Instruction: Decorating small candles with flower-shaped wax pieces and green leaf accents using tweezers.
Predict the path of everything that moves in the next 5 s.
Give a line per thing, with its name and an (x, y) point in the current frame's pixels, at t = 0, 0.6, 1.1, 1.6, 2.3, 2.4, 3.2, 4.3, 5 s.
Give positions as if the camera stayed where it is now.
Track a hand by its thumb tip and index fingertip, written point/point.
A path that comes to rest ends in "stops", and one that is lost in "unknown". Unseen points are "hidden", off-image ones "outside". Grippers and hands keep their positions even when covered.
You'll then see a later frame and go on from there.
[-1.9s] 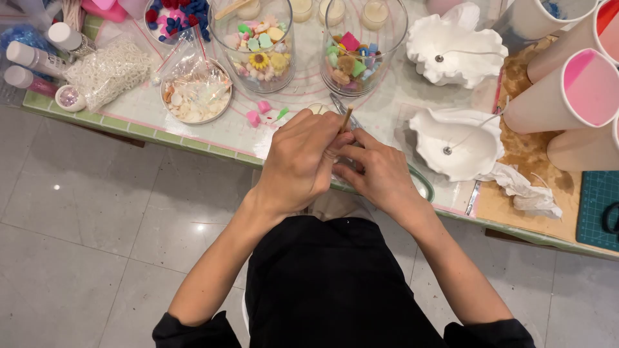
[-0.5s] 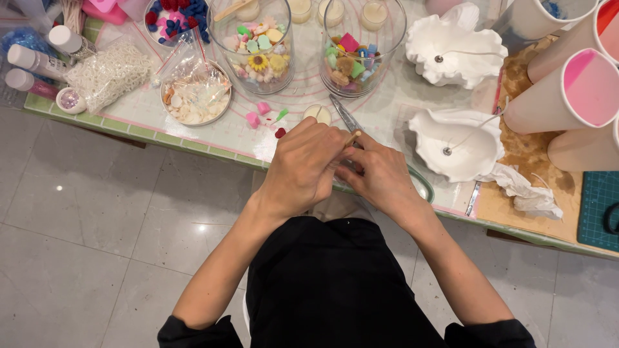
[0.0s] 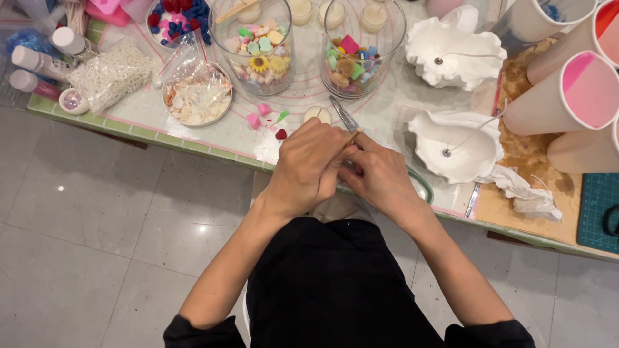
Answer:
thin wooden skewer: (351, 140) (263, 184) (315, 207) (323, 205) (326, 199) (327, 198) (339, 195) (349, 190) (363, 216)
left hand: (349, 148)/(348, 146) (280, 174)/(280, 170) (332, 184)/(331, 177) (346, 180)/(334, 174) (336, 180)/(341, 163) (335, 179)/(342, 162) (347, 174)/(348, 164) (347, 171)/(353, 156) (352, 188)/(357, 174)
right hand: (337, 172)/(343, 159) (356, 148)/(345, 135) (364, 142)/(348, 138) (364, 141)/(348, 135) (363, 140)/(350, 135) (364, 140)/(350, 135) (363, 139)/(348, 135) (359, 137)/(348, 130) (357, 136)/(346, 131)

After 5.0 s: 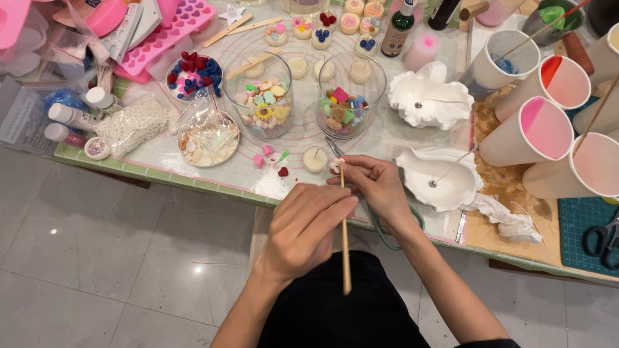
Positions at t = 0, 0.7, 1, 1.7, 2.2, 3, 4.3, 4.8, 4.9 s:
thin wooden skewer: (344, 228) (170, 172) (200, 166) stops
small white wax flower: (337, 165) (340, 163) (338, 165) (357, 161) (369, 171) (349, 175) (326, 147) stops
left hand: (340, 211)/(343, 198) (193, 187)/(194, 172) (192, 181)/(186, 166) (341, 161)/(342, 155) (360, 184)/(363, 166) (343, 173)/(339, 157) (321, 158)/(319, 149) stops
right hand: (345, 166)/(336, 162) (345, 166)/(338, 148) (344, 170)/(336, 155) (369, 162)/(360, 152) (376, 174)/(374, 160) (350, 188)/(346, 159) (328, 158)/(326, 138) stops

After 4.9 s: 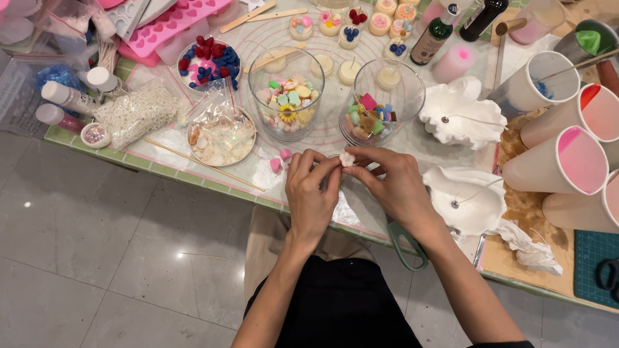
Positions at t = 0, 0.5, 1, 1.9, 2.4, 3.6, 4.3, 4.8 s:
small white wax flower: (346, 159) (343, 160) (342, 164) (341, 165) hidden (339, 166) stops
left hand: (339, 169)/(338, 159) (331, 164)/(334, 152) (334, 162)/(337, 155) (331, 165)/(336, 155) (343, 165)/(342, 156) (333, 167)/(332, 161) (317, 161)/(324, 148) (338, 185)/(333, 144)
right hand: (348, 170)/(348, 148) (346, 172)/(346, 149) (344, 176)/(343, 156) (346, 174)/(343, 157) (352, 168)/(343, 154) (345, 171)/(343, 158) (362, 165)/(357, 150) (349, 176)/(345, 158)

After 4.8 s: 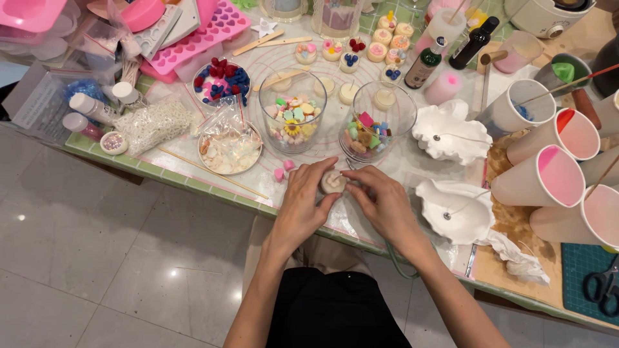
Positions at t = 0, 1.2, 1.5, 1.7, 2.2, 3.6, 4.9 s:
small cream tealight candle: (334, 182) (332, 179) (333, 182) (333, 187) (347, 184) stops
left hand: (338, 197)/(334, 159) (338, 193)/(329, 175) (339, 196)/(328, 173) (339, 202)/(330, 173) (357, 199)/(337, 170) (347, 188)/(344, 184) (348, 188)/(347, 182)
right hand: (348, 188)/(344, 172) (345, 189)/(340, 175) (350, 182)/(345, 170) (356, 176)/(351, 166) (353, 169)/(353, 166) (357, 193)/(361, 193) (360, 184)/(363, 180)

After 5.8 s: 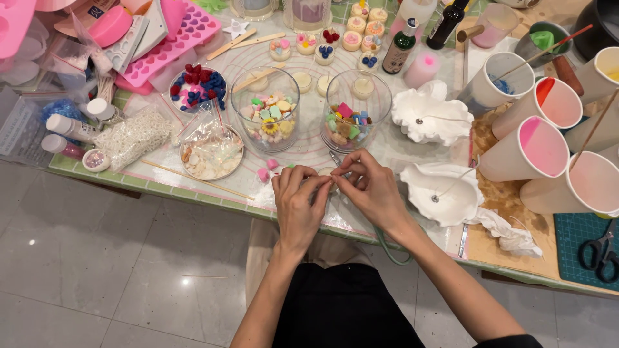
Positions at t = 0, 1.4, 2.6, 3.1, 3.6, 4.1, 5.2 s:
small cream tealight candle: (328, 179) (328, 179) (328, 179) (328, 179) (328, 179) (324, 184) (321, 215)
green-handled scissors: (378, 232) (378, 232) (378, 232) (378, 232) (377, 210) (377, 213) (364, 232)
left hand: (330, 184)/(326, 178) (330, 183)/(328, 177) (329, 181)/(327, 179) (328, 183)/(326, 179) (330, 203)/(321, 167) (330, 198)/(322, 179) (308, 234)/(304, 181)
right hand: (336, 179)/(348, 169) (340, 182)/(340, 178) (334, 184)/(338, 180) (350, 179)/(349, 171) (386, 241)/(404, 225) (389, 242)/(402, 234) (370, 288)/(390, 224)

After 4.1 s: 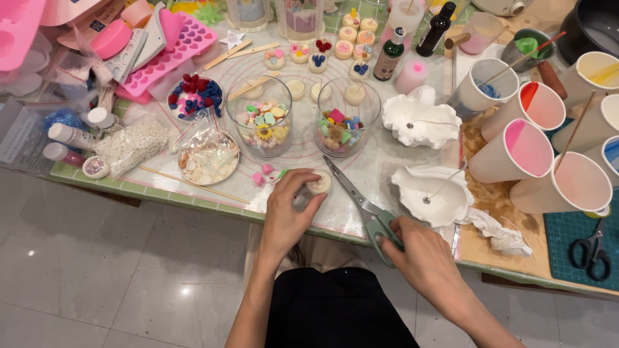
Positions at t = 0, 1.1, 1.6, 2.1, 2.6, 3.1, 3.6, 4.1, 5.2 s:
small white wax flower: (320, 181) hidden hidden hidden (314, 199) (312, 188) stops
small cream tealight candle: (319, 183) (313, 212) (318, 214) (319, 215) (314, 200) (312, 189) stops
green-handled scissors: (367, 206) (353, 219) (353, 219) (355, 220) (377, 202) (368, 207) (363, 207) (356, 205) (388, 224)
left hand: (324, 195)/(316, 178) (301, 227)/(298, 177) (308, 226)/(304, 178) (308, 228)/(302, 182) (310, 220)/(296, 177) (323, 206)/(301, 172) (316, 206)/(309, 186) (224, 187)/(222, 179) (250, 104)/(255, 101)
right hand: (383, 238)/(396, 231) (363, 282)/(382, 220) (361, 280)/(387, 229) (361, 270)/(394, 237) (372, 246)/(397, 233) (386, 243)/(412, 225) (378, 246)/(402, 229) (374, 246)/(389, 224) (308, 209)/(314, 181)

